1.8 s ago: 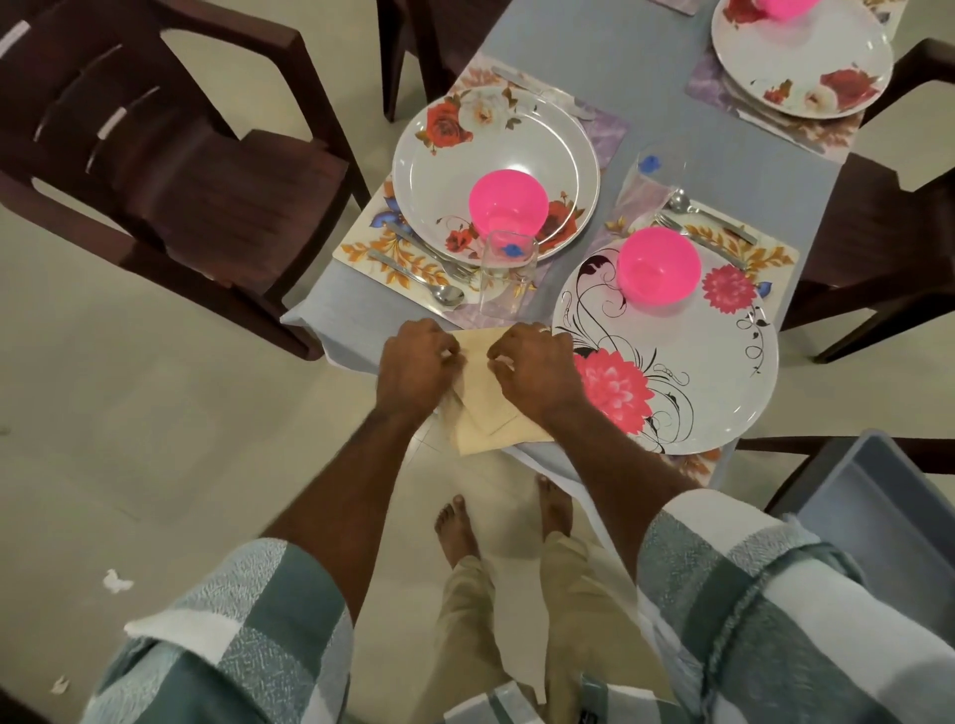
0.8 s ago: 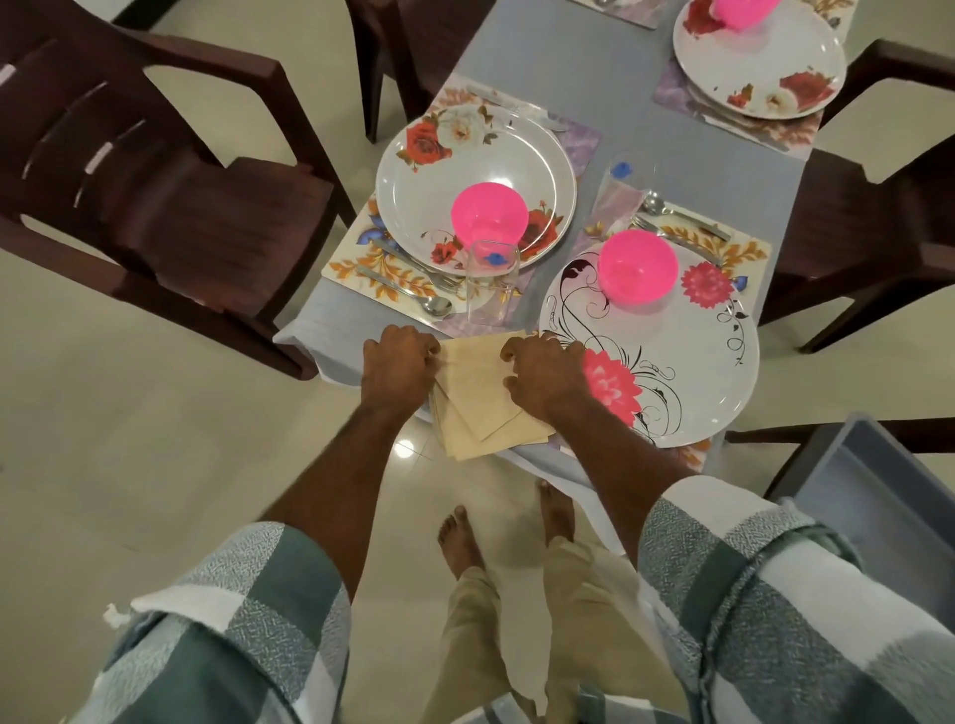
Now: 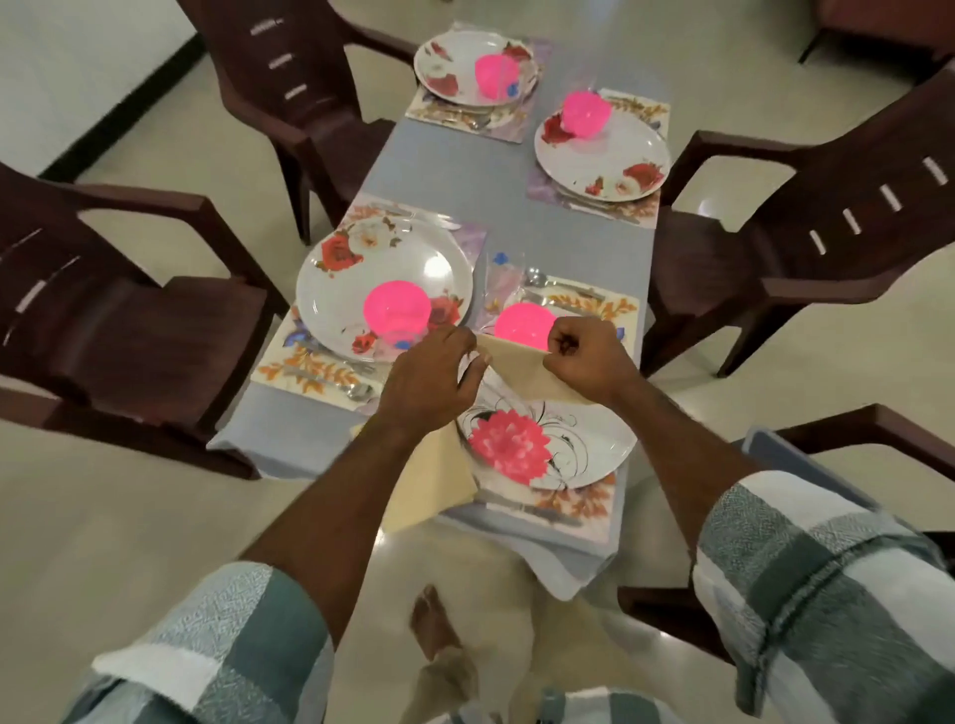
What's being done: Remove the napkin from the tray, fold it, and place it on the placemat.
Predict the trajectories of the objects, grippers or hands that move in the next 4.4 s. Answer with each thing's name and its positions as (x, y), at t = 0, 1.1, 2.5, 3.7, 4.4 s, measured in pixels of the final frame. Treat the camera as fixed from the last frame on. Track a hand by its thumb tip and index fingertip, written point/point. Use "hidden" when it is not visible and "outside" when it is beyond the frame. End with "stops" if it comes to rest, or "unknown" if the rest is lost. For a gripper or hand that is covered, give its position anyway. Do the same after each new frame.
folded beige paper napkin: (519, 370) (568, 264) (570, 263) (579, 264) (579, 264)
stack of beige paper napkins: (427, 478) (427, 478) (427, 478) (427, 478) (398, 452)
left hand: (482, 356)/(469, 354) (547, 272)/(545, 268) (548, 274)/(545, 262) (412, 502)/(408, 490) (386, 473)/(360, 483)
right hand: (555, 364)/(558, 363) (595, 278)/(583, 271) (598, 273)/(591, 270) (488, 492)/(469, 470) (422, 491)/(410, 458)

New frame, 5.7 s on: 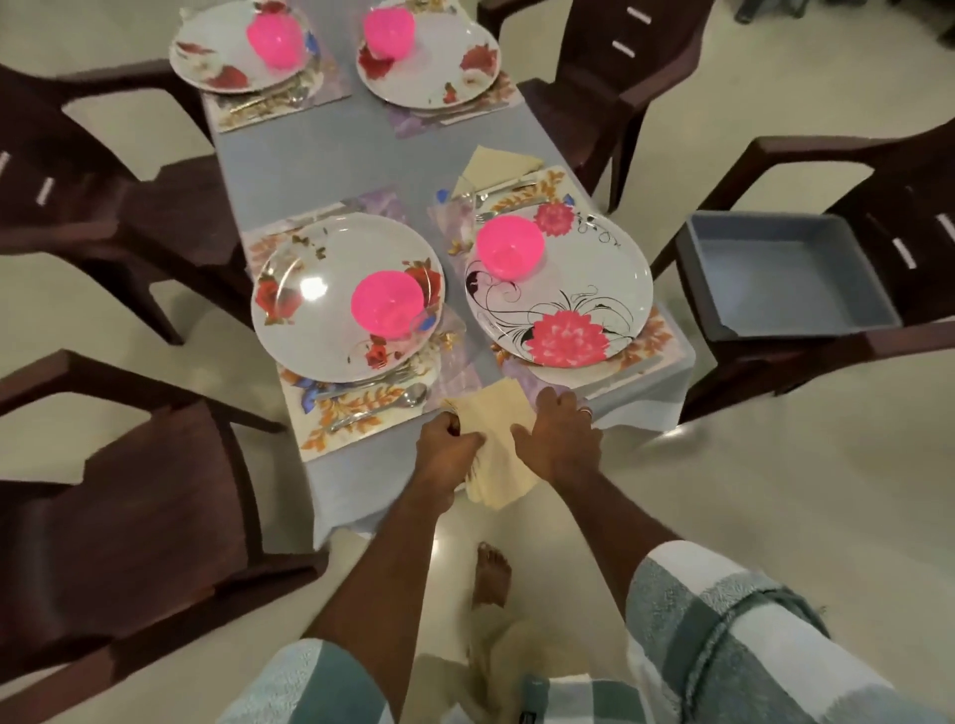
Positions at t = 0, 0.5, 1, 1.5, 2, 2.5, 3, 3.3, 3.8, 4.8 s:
stack of beige paper napkins: (494, 439) (524, 421) (533, 369) (540, 365) (534, 363) (545, 365) (556, 361) stops
left hand: (479, 438)/(474, 419) (507, 421)/(522, 390) (494, 393)/(490, 382) (508, 409)/(513, 392) (500, 406)/(504, 399) (526, 417)/(518, 397) (517, 420)/(523, 415) (553, 417)/(538, 392) (513, 374)/(533, 368) (526, 375)/(537, 360)
right hand: (514, 428)/(544, 406) (535, 430)/(543, 414) (559, 366)/(569, 360) (592, 351)/(596, 350) (559, 370)/(574, 346) (594, 383)/(599, 370) (585, 413)/(590, 404) (578, 374)/(587, 373) (586, 405)/(581, 391) (541, 431)/(562, 420)

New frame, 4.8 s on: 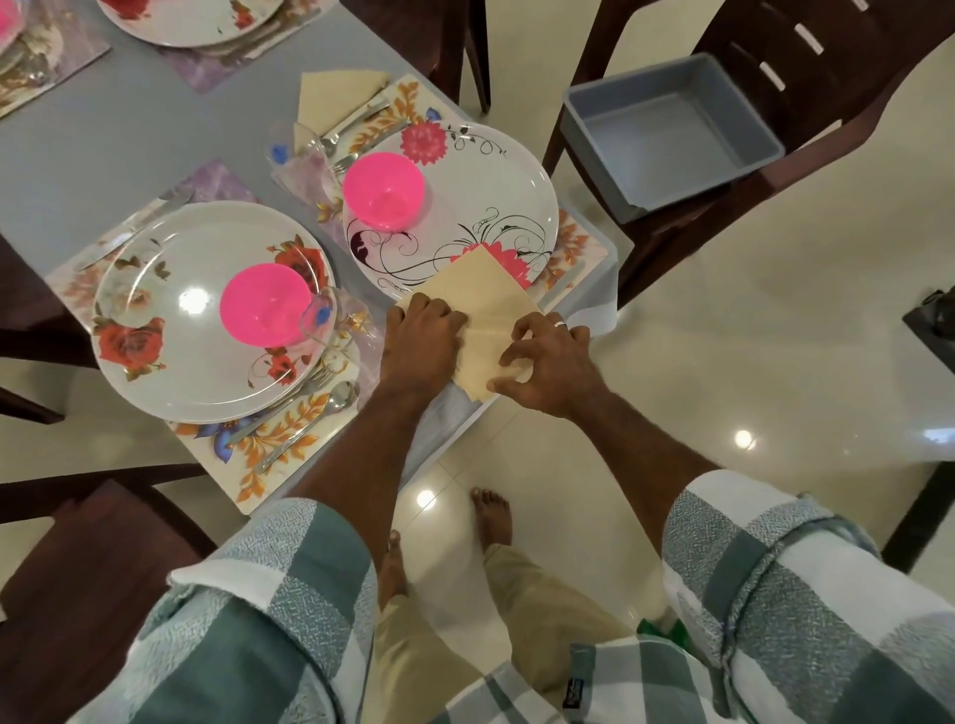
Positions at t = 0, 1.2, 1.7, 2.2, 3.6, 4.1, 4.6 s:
folded beige paper napkin: (480, 316) (409, 429) (372, 457) (373, 454) (375, 446) (322, 470) (322, 470)
stack of beige paper napkins: (477, 284) (477, 284) (477, 284) (477, 284) (477, 284) (464, 311) (465, 315)
left hand: (454, 332)/(461, 312) (347, 441)/(345, 454) (297, 475)/(295, 487) (306, 495)/(308, 477) (326, 467)/(321, 469) (439, 372)/(439, 365) (444, 356)/(441, 344)
right hand: (490, 386)/(507, 365) (434, 397)/(435, 391) (391, 411)/(390, 386) (377, 430)/(385, 409) (384, 407)/(390, 406) (490, 338)/(498, 324) (498, 312)/(529, 284)

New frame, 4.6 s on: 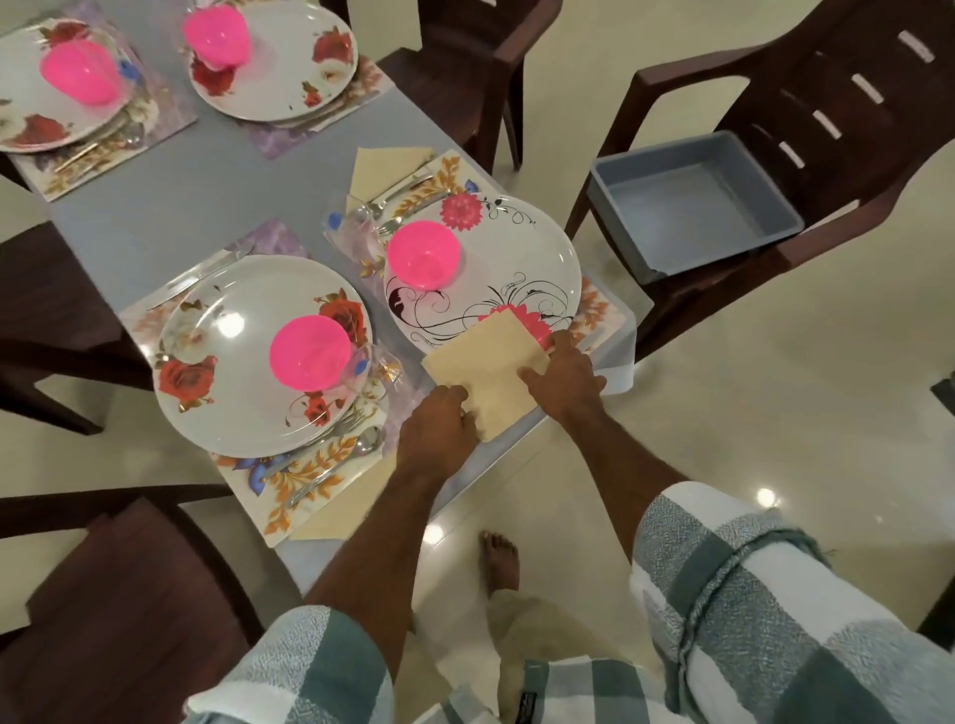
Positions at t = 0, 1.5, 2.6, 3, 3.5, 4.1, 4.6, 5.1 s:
stack of beige paper napkins: (488, 367) outside outside outside outside outside outside outside
left hand: (467, 410)/(464, 398) outside outside outside outside outside outside outside
right hand: (519, 371)/(550, 347) outside outside outside outside outside outside outside

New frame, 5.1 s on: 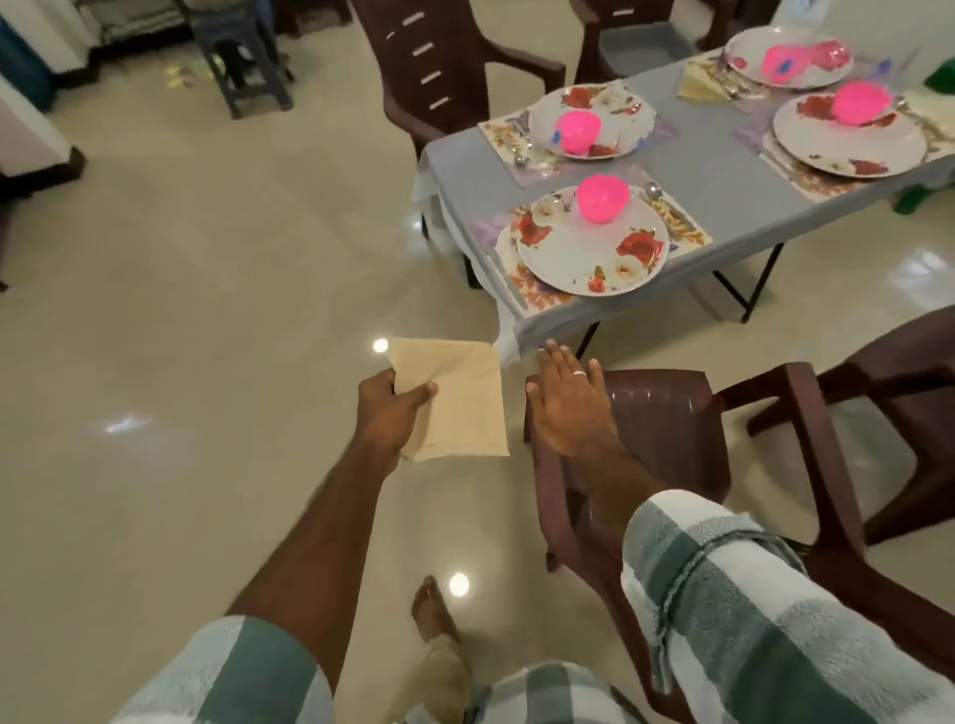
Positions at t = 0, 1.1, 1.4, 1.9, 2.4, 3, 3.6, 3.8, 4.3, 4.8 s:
folded beige paper napkin: hidden hidden hidden hidden hidden (475, 171) (472, 175) (474, 175) (472, 164) (486, 143)
stack of beige paper napkins: (451, 399) (481, 184) (480, 205) (485, 209) (482, 211) (471, 221) stops
left hand: (435, 390)/(427, 378) (468, 143)/(474, 140) (471, 167)/(472, 167) (475, 168)/(473, 152) (470, 180)/(472, 159) (456, 156)/(453, 169) (454, 176)/(452, 170) (454, 177)/(452, 169) (469, 159)/(483, 144) (483, 128)/(484, 128)
right hand: (536, 385)/(543, 351) (519, 184)/(534, 176) (524, 170)/(537, 168) (501, 183)/(521, 181) (496, 179)/(509, 176) (463, 174)/(462, 178) (468, 181)/(482, 181) (467, 179)/(484, 183) (473, 173)/(477, 171) (503, 147)/(505, 149)

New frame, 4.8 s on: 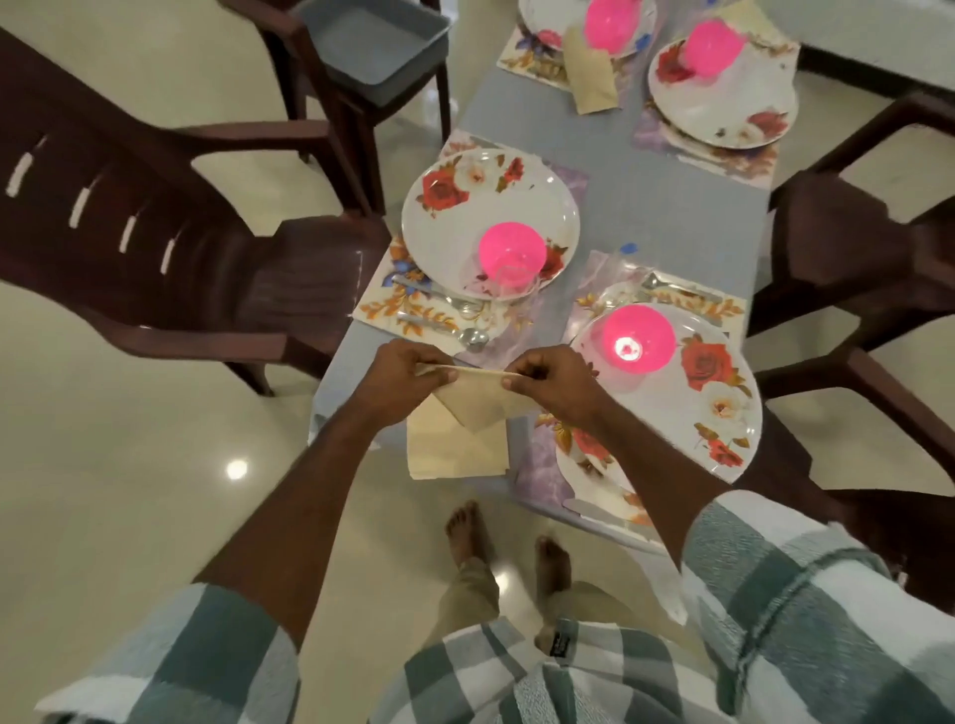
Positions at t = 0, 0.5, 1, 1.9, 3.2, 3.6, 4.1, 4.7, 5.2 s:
folded beige paper napkin: (477, 394) (658, 236) (679, 206) (659, 247) (670, 254) stops
stack of beige paper napkins: (454, 445) (454, 445) (454, 445) (454, 445) (454, 445) (454, 445) (504, 431) (465, 430) (459, 437)
left hand: (449, 375)/(449, 372) (620, 209)/(622, 201) (633, 192)/(640, 190) (605, 244)/(618, 250) (584, 301)/(574, 311) (481, 452)/(459, 429) (504, 470)/(487, 413) (445, 427)/(446, 412) (467, 434)/(453, 399)
right hand: (507, 383)/(510, 384) (701, 241)/(703, 236) (722, 211)/(715, 207) (689, 272)/(680, 265) (641, 336)/(637, 330) (525, 457)/(527, 431) (531, 434)/(537, 399) (490, 412)/(499, 395) (454, 419)/(459, 405)

